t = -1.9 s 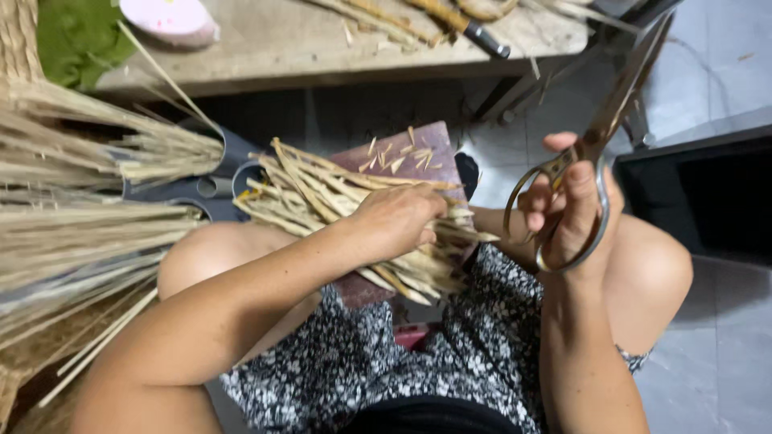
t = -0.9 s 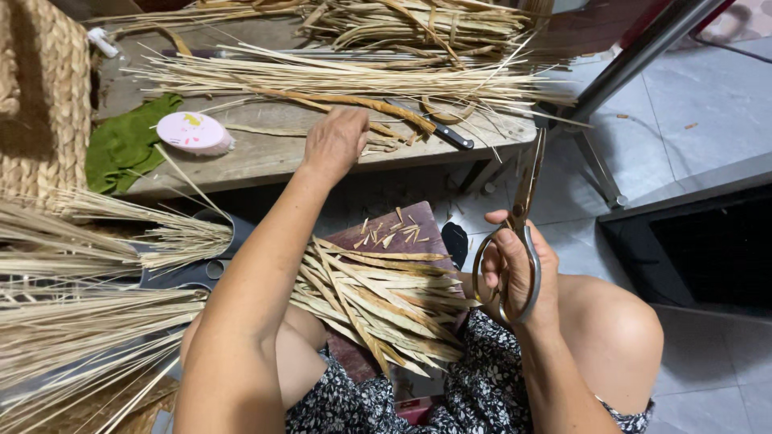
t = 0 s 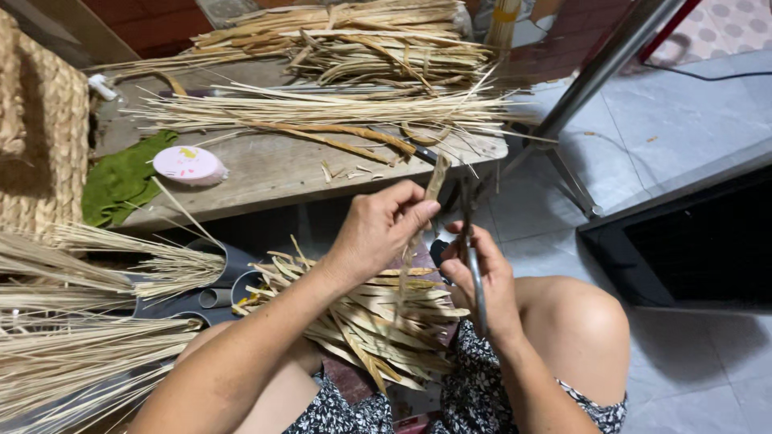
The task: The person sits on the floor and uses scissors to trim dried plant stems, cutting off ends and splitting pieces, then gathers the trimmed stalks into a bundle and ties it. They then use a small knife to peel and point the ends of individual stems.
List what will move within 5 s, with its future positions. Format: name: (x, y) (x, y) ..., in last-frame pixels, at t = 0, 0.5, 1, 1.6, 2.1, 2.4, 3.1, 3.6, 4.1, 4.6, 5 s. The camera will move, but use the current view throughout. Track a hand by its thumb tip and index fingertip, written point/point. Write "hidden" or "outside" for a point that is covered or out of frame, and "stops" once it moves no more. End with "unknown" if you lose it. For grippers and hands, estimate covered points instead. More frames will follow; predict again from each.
large metal scissors: (468, 245) (467, 245) (481, 239) (476, 238) (454, 245) (455, 245) (496, 234) (546, 214) (513, 227) (501, 224) (491, 221)
flat tan dried stem: (414, 235) (445, 274) (446, 267) (442, 262) (431, 285) (431, 294) (428, 201) (334, 293) hidden hidden hidden
straight orange-brown dried stem: (332, 142) (332, 142) (332, 142) (332, 142) (332, 142) (332, 142) (332, 142) (332, 142) (332, 142) (322, 144) (297, 160)
left hand: (435, 205)/(429, 206) (460, 233)/(447, 248) (450, 226)/(461, 233) (440, 217)/(449, 219) (442, 218)/(438, 238) (447, 220)/(439, 240) (432, 205)/(432, 201) (406, 315)/(405, 317) (358, 163)/(359, 155) (358, 165)/(366, 158) (366, 167)/(369, 164)
right hand: (443, 262)/(451, 229) (440, 266)/(448, 237) (454, 256)/(455, 230) (449, 257)/(453, 233) (436, 272)/(439, 242) (435, 270)/(438, 245) (485, 248)/(475, 235) (549, 231)/(522, 223) (507, 237)/(489, 228) (491, 237)/(477, 228) (479, 233)/(466, 224)

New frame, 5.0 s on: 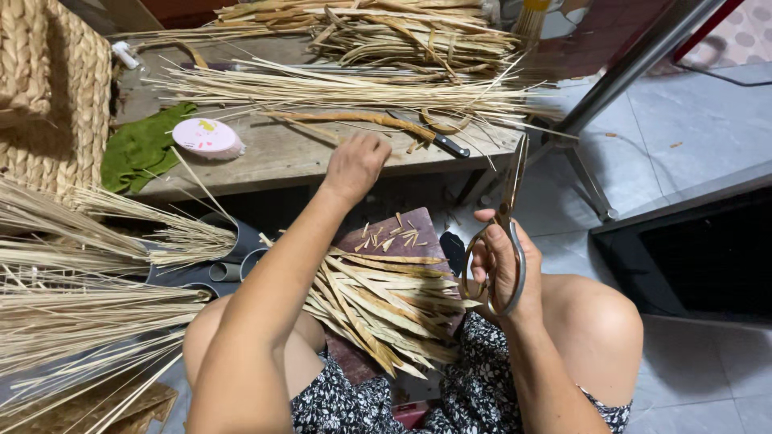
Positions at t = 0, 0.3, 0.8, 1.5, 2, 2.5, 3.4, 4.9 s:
large metal scissors: (505, 215) (488, 220) (471, 229) (468, 236) (488, 226) (478, 231) (465, 233) (519, 229)
straight orange-brown dried stem: (320, 134) (337, 142) hidden (482, 272) (497, 289) (483, 264) (469, 265) hidden
left hand: (382, 153)/(385, 150) (353, 86)/(362, 68) (433, 170)/(428, 162) (459, 209)/(451, 215) (455, 212)/(478, 209) (450, 199)/(448, 198) (449, 207)/(450, 201) (422, 145)/(427, 132)
right hand: (492, 226)/(480, 216) (471, 234)/(464, 220) (446, 251)/(455, 220) (442, 257)/(451, 235) (461, 266)/(451, 232) (453, 251)/(457, 221) (444, 259)/(449, 235) (506, 240)/(495, 226)

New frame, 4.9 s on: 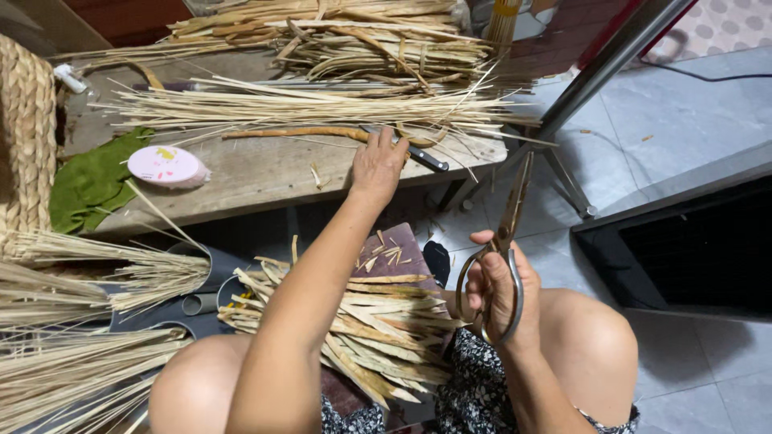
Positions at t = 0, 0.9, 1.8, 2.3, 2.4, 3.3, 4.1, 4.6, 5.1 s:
large metal scissors: (503, 241) (451, 239) (451, 255) (469, 252) (476, 250) (451, 260) (454, 257) (505, 228) (528, 225)
curved orange-brown dried stem: (316, 130) (399, 206) (419, 265) (434, 269) (435, 273) (426, 272) (426, 283) (397, 223) hidden
left hand: (399, 154)/(404, 141) (394, 180)/(402, 161) (423, 223)/(425, 222) (441, 247)/(452, 244) (444, 252)/(450, 246) (423, 233)/(423, 229) (422, 226)/(423, 222) (397, 243)/(387, 229) (391, 385)/(422, 326)
right hand: (491, 254)/(479, 239) (427, 279)/(440, 233) (427, 280)/(434, 249) (433, 284)/(437, 238) (439, 284)/(442, 241) (427, 283)/(431, 246) (438, 277)/(431, 256) (497, 238)/(478, 224) (528, 236)/(499, 221)

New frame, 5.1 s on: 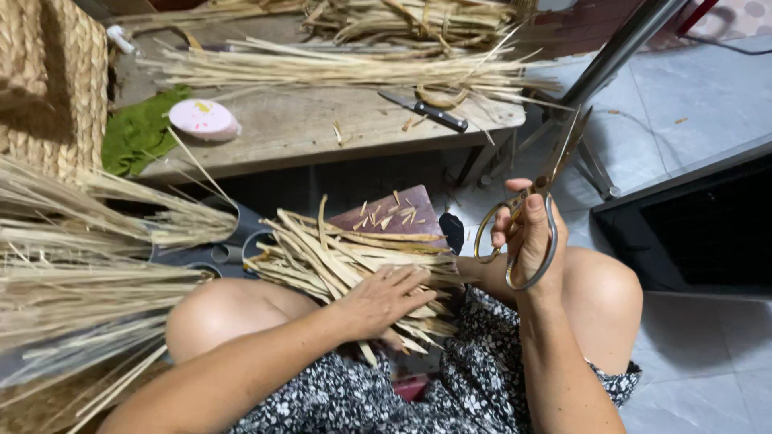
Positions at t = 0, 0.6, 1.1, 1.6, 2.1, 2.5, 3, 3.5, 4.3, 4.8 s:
large metal scissors: (540, 187) (526, 192) (514, 196) (460, 226) (436, 256) (445, 270) (401, 143) (375, 118) stops
left hand: (400, 343)/(433, 290) (385, 360)/(423, 284) (360, 312)/(407, 299) (368, 296)/(413, 291) (400, 339)/(429, 288) (382, 286)/(408, 241) (412, 283)/(421, 248) (420, 282)/(437, 251) (370, 283)/(357, 284) (376, 257)/(383, 252)
right hand: (540, 197)/(513, 186) (547, 190)/(522, 183) (512, 192)/(495, 188) (458, 227)/(458, 221) (448, 261)/(451, 235) (454, 283)/(451, 265) (430, 155)/(430, 127) (397, 219)/(398, 206) (372, 279)/(379, 216) (374, 282)/(372, 243)

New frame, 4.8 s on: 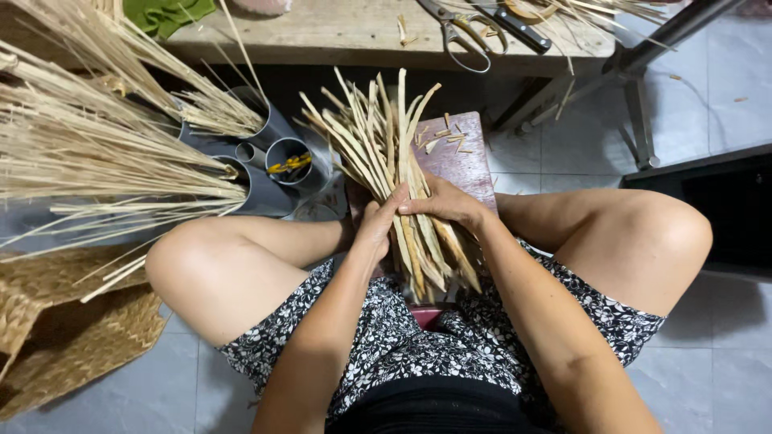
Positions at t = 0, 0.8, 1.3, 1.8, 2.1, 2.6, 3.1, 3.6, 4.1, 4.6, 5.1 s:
bundle of trimmed dried stalks: (401, 193) (412, 161) (418, 163) (429, 177) (410, 181) (382, 182) (235, 95) (257, 60) (266, 64) (270, 76) (312, 76)
left hand: (404, 186)/(407, 184) (422, 202)/(407, 143) (443, 205)/(427, 162) (434, 217)/(438, 189) (419, 228)/(427, 196) (407, 186)/(400, 153) (266, 86)/(268, 68) (297, 63)/(300, 46) (305, 67)/(305, 52) (305, 77)/(303, 60) (352, 83)/(353, 62)
right hand: (400, 210)/(399, 172) (419, 201)/(433, 133) (420, 215)/(416, 197) (407, 197)/(420, 143) (389, 199)/(405, 154) (368, 206)/(386, 112) (430, 113)/(432, 71) outside outside outside outside

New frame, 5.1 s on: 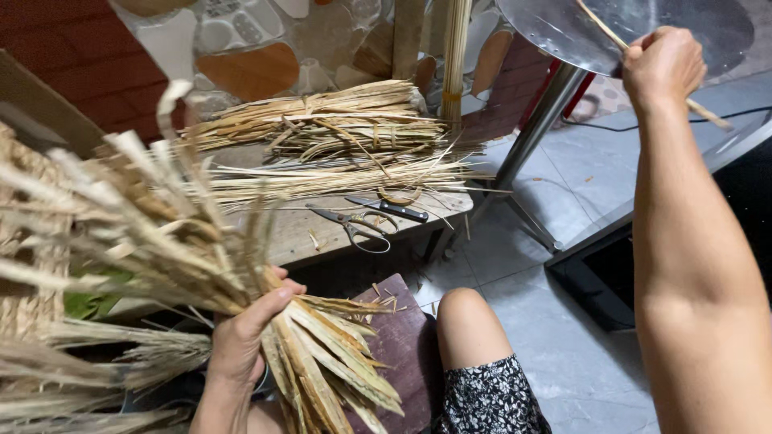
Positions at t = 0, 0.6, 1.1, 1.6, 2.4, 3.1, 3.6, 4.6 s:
bundle of trimmed dried stalks: (247, 301) outside outside outside outside outside stops
long narrow tan strip: (645, 60) (379, 275) (358, 408) (357, 429) outside (307, 392) (305, 409) (325, 377)
left hand: (284, 293)/(281, 274) (325, 333)/(329, 298) (292, 423)/(274, 386) outside/(292, 377) (318, 409)/(290, 379) (308, 386)/(306, 367) (312, 406)/(304, 402) (323, 345)/(329, 335)
right hand: (638, 43)/(632, 40) (405, 283)/(398, 282) (375, 384)/(368, 375) (378, 418)/(369, 413) outside (310, 388)/(305, 385) (317, 390)/(309, 382) (356, 354)/(346, 347)

